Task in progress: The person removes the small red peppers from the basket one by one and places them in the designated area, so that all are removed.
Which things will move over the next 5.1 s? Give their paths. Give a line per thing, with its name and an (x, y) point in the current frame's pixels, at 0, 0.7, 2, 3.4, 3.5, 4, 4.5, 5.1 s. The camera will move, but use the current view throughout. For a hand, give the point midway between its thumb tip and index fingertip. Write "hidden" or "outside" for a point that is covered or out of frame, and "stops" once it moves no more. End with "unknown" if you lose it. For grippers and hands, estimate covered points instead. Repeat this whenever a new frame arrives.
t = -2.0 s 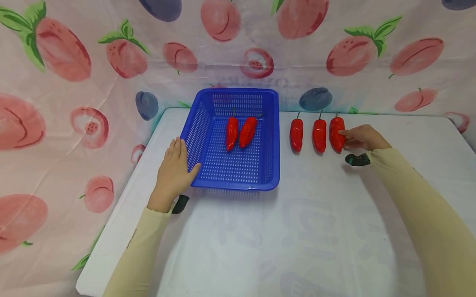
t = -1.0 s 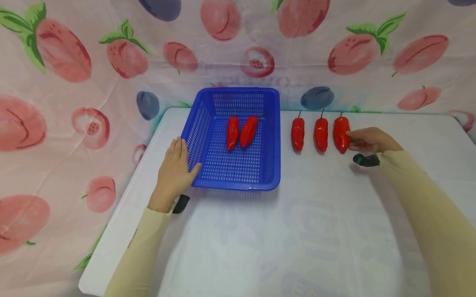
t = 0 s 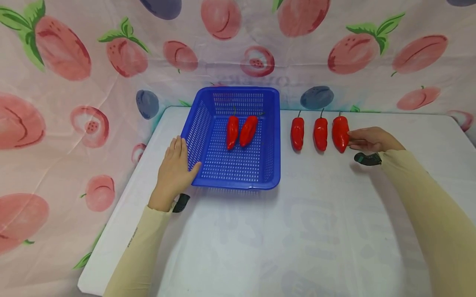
right hand: (346, 134) (346, 133) (346, 96) (264, 98) (260, 101) (248, 115) (244, 120) (246, 120)

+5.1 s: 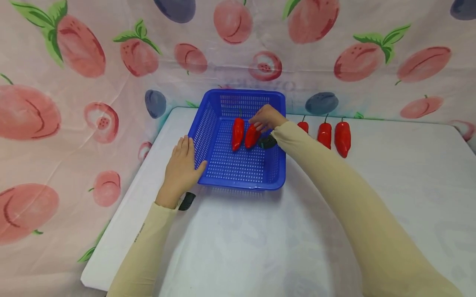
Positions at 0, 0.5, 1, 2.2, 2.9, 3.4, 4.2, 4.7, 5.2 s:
small red pepper: (252, 135) (251, 135) (248, 134) (249, 131) (245, 131) (239, 132) (234, 133) (229, 136) (227, 137)
right hand: (252, 122) (251, 122) (250, 122) (256, 117) (253, 116) (249, 119) (245, 121) (239, 127) (236, 128)

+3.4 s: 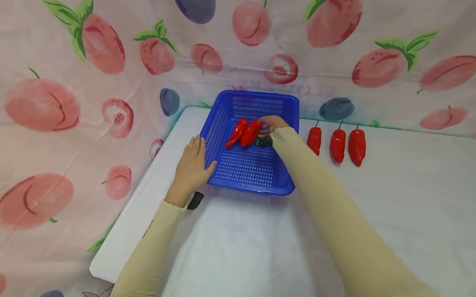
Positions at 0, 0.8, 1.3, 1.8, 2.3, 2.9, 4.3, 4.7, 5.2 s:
small red pepper: (251, 134) (246, 135) (241, 137) (239, 138) (236, 140) (235, 143) (233, 143) (234, 140) (234, 137)
right hand: (260, 121) (257, 123) (250, 128) (248, 130) (245, 133) (242, 136) (237, 136) (235, 133) (234, 130)

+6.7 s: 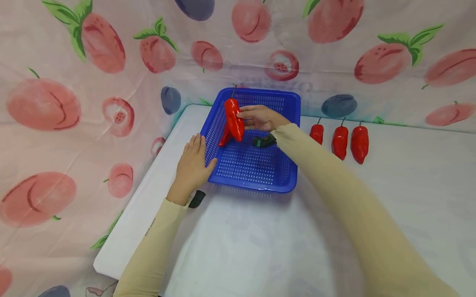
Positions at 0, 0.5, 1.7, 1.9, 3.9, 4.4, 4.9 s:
small red pepper: (234, 120) (243, 120) (300, 117) (319, 117) hidden (395, 134) (389, 138)
right hand: (238, 113) (246, 112) (305, 107) (322, 106) unknown

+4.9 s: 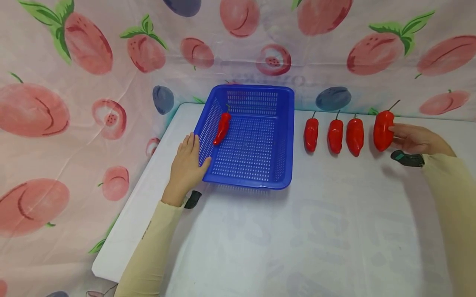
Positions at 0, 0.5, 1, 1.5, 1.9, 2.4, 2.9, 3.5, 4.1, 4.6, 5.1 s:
small red pepper: (383, 130) (378, 135) (375, 135) (373, 135) (372, 136) (371, 136) (372, 136) (375, 138) (375, 140) (377, 143) (377, 143)
right hand: (386, 126) (381, 130) (380, 131) (377, 130) (376, 130) (373, 134) (380, 134) (384, 136) (385, 137) (389, 136) (396, 135)

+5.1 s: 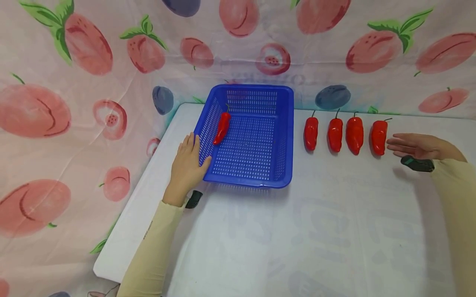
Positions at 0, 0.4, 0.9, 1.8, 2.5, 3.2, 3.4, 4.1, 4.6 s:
right hand: (396, 133) (394, 130) (392, 127) (366, 111) (341, 102) (308, 94) (298, 94) (267, 95) (249, 94)

